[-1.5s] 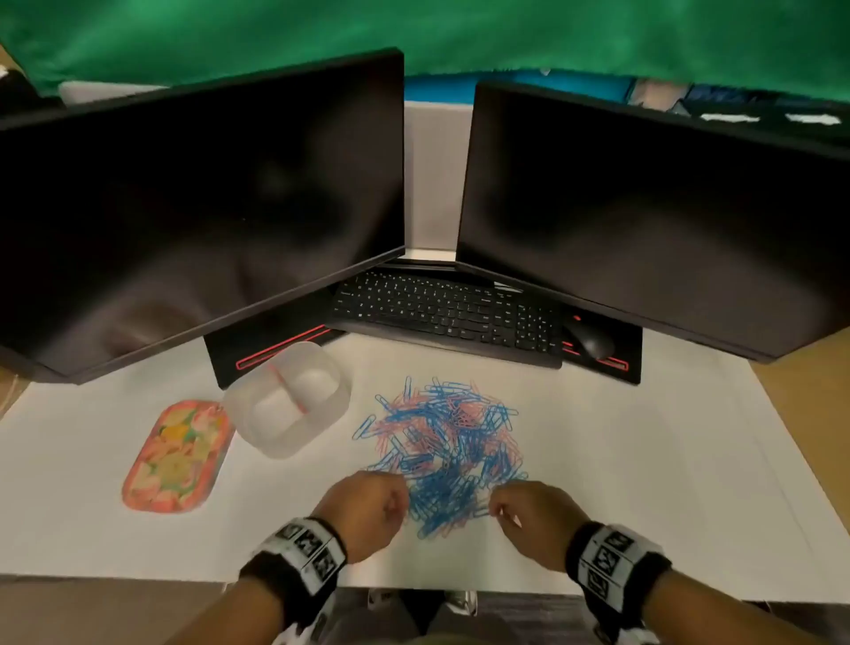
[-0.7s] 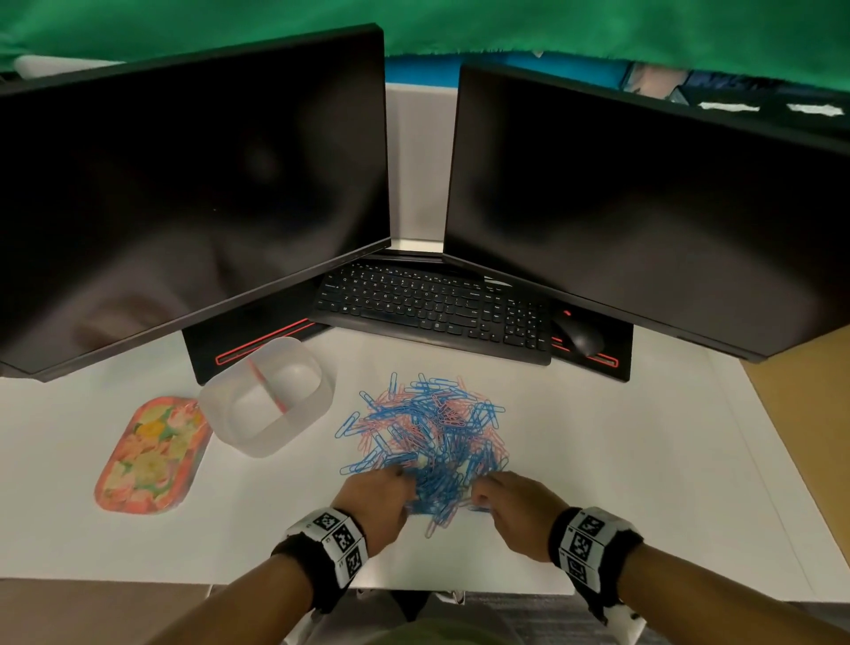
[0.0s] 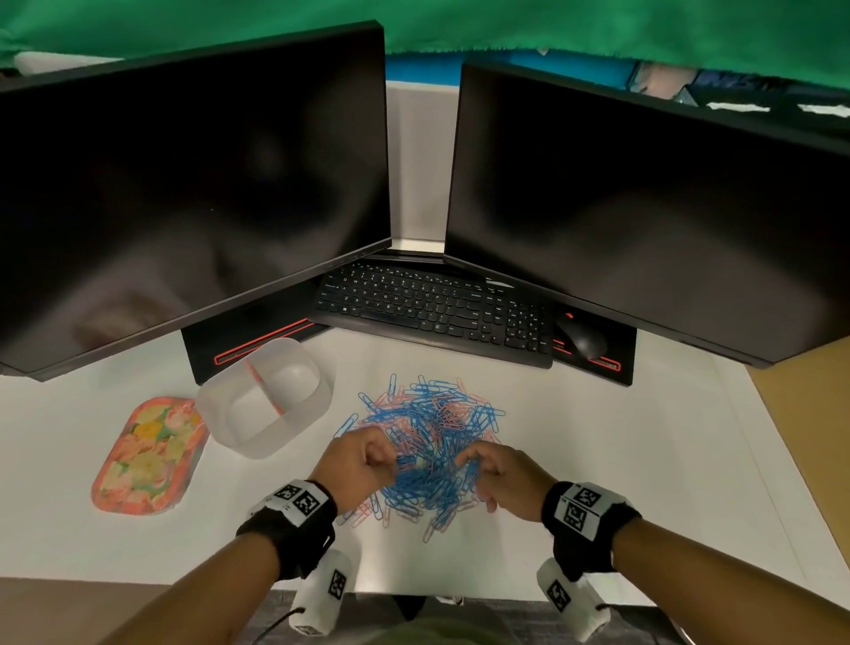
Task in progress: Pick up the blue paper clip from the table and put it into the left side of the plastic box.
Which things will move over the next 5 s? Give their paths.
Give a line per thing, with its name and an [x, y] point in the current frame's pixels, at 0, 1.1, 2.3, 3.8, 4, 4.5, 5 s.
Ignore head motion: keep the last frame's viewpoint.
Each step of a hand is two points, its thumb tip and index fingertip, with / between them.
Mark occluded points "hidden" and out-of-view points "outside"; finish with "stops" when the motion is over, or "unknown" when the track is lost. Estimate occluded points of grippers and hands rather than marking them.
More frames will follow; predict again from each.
blue paper clip: hidden [295, 549] [227, 432] hidden hidden hidden hidden
left hand: [390, 476]/[392, 464] [306, 494]/[293, 488] [216, 400]/[227, 390] [326, 473]/[346, 454] [326, 473]/[342, 448] [344, 467]/[348, 457] [321, 460]/[341, 454]
right hand: [482, 476]/[460, 473] [301, 397]/[297, 404] [314, 384]/[303, 382] [406, 465]/[407, 474] [401, 461]/[403, 469] [400, 436]/[397, 437] [386, 424]/[366, 420]

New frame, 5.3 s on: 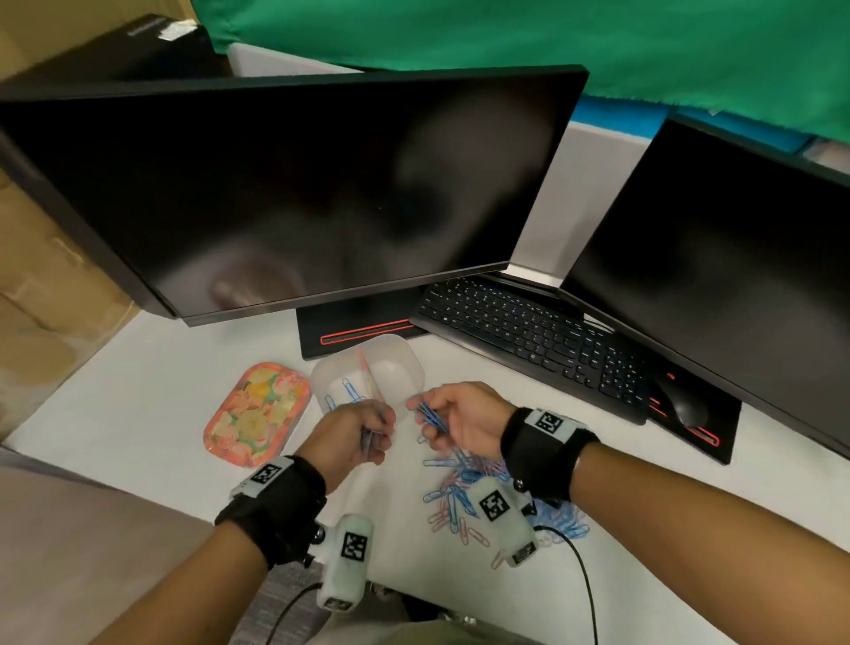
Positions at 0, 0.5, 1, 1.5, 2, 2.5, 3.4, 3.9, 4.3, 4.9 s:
small bunch of blue paper clips: [432, 416] [359, 385] hidden hidden hidden hidden hidden hidden hidden hidden
small bunch of blue paper clips: [367, 440] [333, 392] hidden hidden hidden hidden hidden hidden hidden hidden
blue paper clip: hidden hidden hidden hidden hidden hidden hidden hidden [419, 409] [333, 379]
left hand: [384, 430]/[394, 426] [335, 364]/[343, 362] [398, 407]/[408, 407] [434, 491]/[432, 490] [417, 474]/[436, 472] [415, 445]/[426, 455] [421, 433]/[421, 425] [421, 432]/[428, 430] [406, 420]/[426, 414] [333, 364]/[342, 362]
right hand: [430, 408]/[409, 410] [368, 373]/[356, 369] [463, 408]/[448, 414] [478, 496]/[473, 494] [477, 490]/[465, 485] [488, 478]/[491, 505] [495, 533]/[474, 533] [497, 533]/[467, 523] [469, 478]/[462, 486] [365, 367]/[357, 378]

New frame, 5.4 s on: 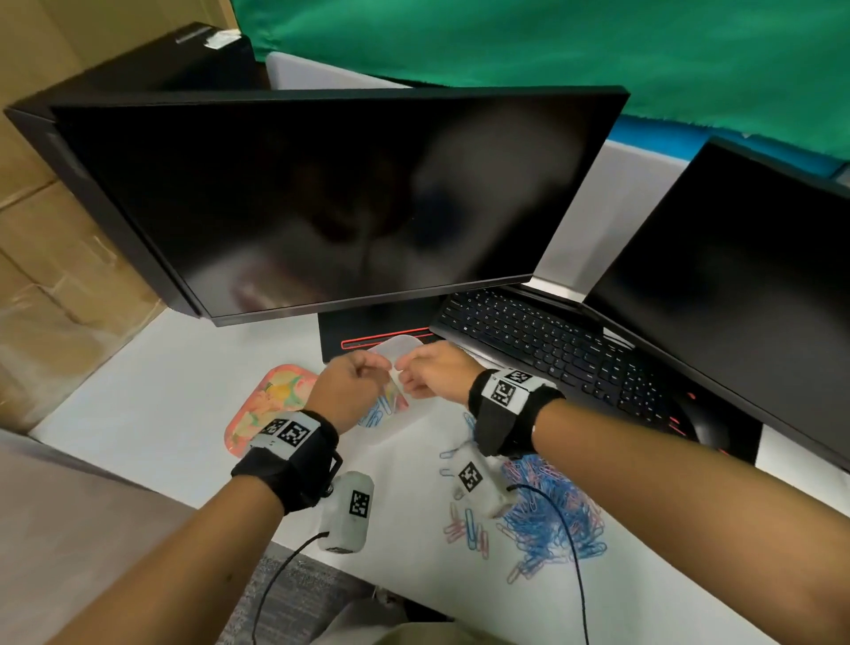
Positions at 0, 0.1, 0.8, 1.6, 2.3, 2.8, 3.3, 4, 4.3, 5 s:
pile of blue and pink paper clips: [534, 508] [534, 508] [534, 508] [534, 508] [534, 508] [534, 508] [534, 508] [534, 508] [534, 508] [547, 481]
small bunch of blue paper clips: hidden hidden hidden hidden [588, 481] [568, 488] [445, 415] hidden hidden hidden
left hand: [379, 370]/[390, 366] [399, 386]/[413, 384] [479, 517]/[486, 516] [478, 476]/[505, 458] [457, 445]/[455, 450] [455, 470]/[456, 475] [387, 398]/[401, 385] [363, 358]/[365, 365] [414, 373]/[425, 368] [507, 536]/[539, 492]
right hand: [408, 368]/[394, 374] [438, 376]/[421, 383] [540, 553]/[527, 536] [551, 508]/[551, 509] [574, 457]/[561, 464] [558, 474]/[541, 459] [431, 405]/[423, 398] [438, 372]/[426, 360] [528, 422]/[515, 416] [555, 549]/[547, 487]

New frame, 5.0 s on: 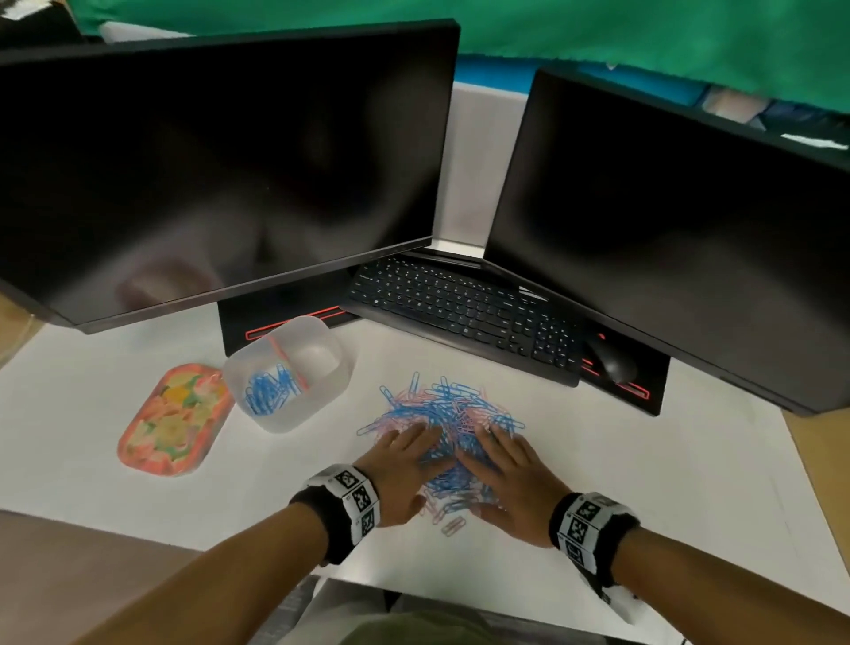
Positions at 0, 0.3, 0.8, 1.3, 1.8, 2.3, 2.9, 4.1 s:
left hand: [424, 499]/[455, 451] [408, 513]/[430, 452] [424, 467]/[426, 463] [425, 465]/[433, 464] [405, 438]/[428, 430] [410, 407]/[406, 430] [411, 464]/[419, 459] [302, 367]/[313, 362]
right hand: [471, 503]/[460, 446] [497, 511]/[496, 456] [473, 461]/[472, 456] [482, 460]/[465, 452] [492, 439]/[472, 439] [472, 454]/[452, 452] [467, 456]/[451, 448] [360, 375]/[337, 376]

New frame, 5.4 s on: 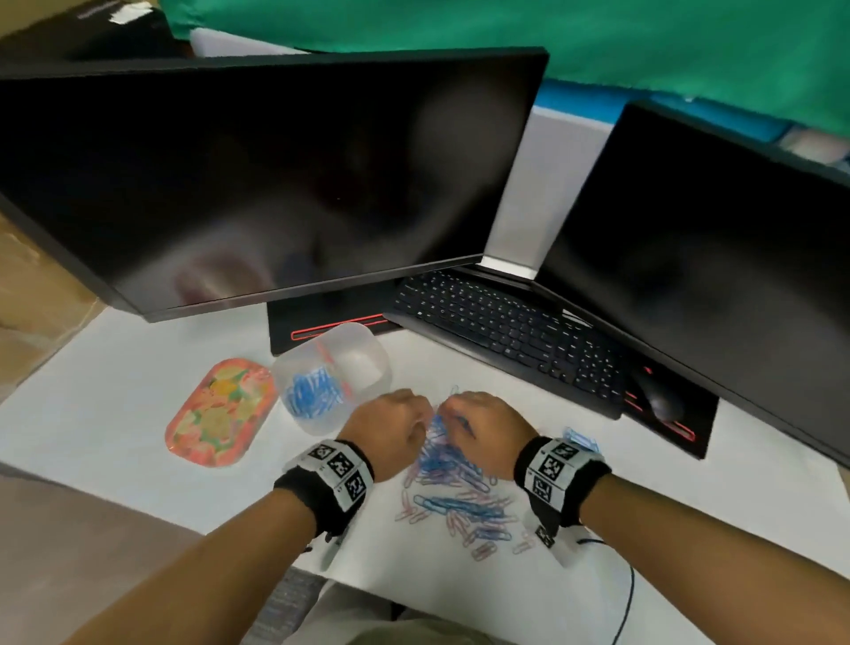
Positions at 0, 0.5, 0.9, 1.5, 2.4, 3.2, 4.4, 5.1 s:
left hand: [420, 423]/[431, 419] [454, 495]/[460, 485] [454, 488]/[457, 488] [453, 474]/[472, 468] [457, 481]/[460, 483] [454, 481]/[462, 485] [291, 347]/[325, 359] [406, 432]/[415, 437]
right hand: [451, 422]/[442, 421] [493, 504]/[486, 504] [493, 501]/[488, 502] [503, 470]/[510, 485] [501, 482]/[497, 487] [495, 501]/[500, 499] [354, 373]/[338, 349] [449, 490]/[445, 500]

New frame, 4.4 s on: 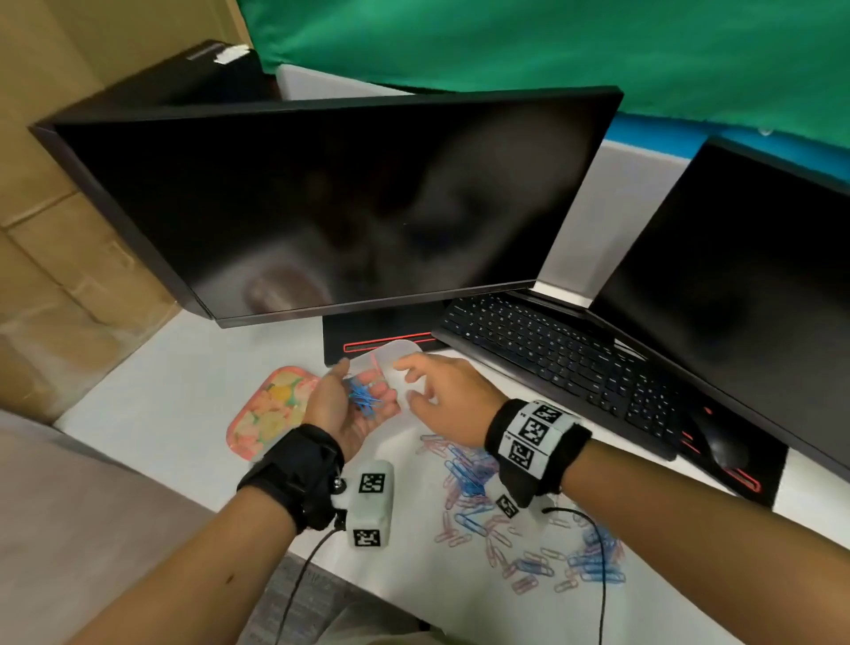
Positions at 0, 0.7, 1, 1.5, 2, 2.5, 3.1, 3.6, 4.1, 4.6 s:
small bunch of blue paper clips: hidden hidden hidden hidden hidden hidden hidden [676, 497] [686, 496] [628, 462]
left hand: [350, 361]/[380, 374] [454, 453]/[463, 459] [440, 452]/[456, 439] [442, 450]/[450, 448] [454, 453]/[459, 453] [470, 452]/[483, 463] [609, 446]/[603, 453] [647, 477]/[649, 479] [645, 482]/[646, 474] [556, 421]/[577, 422]
right hand: [408, 391]/[394, 366] [493, 516]/[488, 527] [474, 525]/[469, 530] [485, 526]/[465, 517] [536, 472]/[535, 485] [657, 487]/[649, 493] [669, 505]/[665, 493] [672, 499]/[666, 494] [692, 504]/[673, 506] [612, 437]/[606, 441]

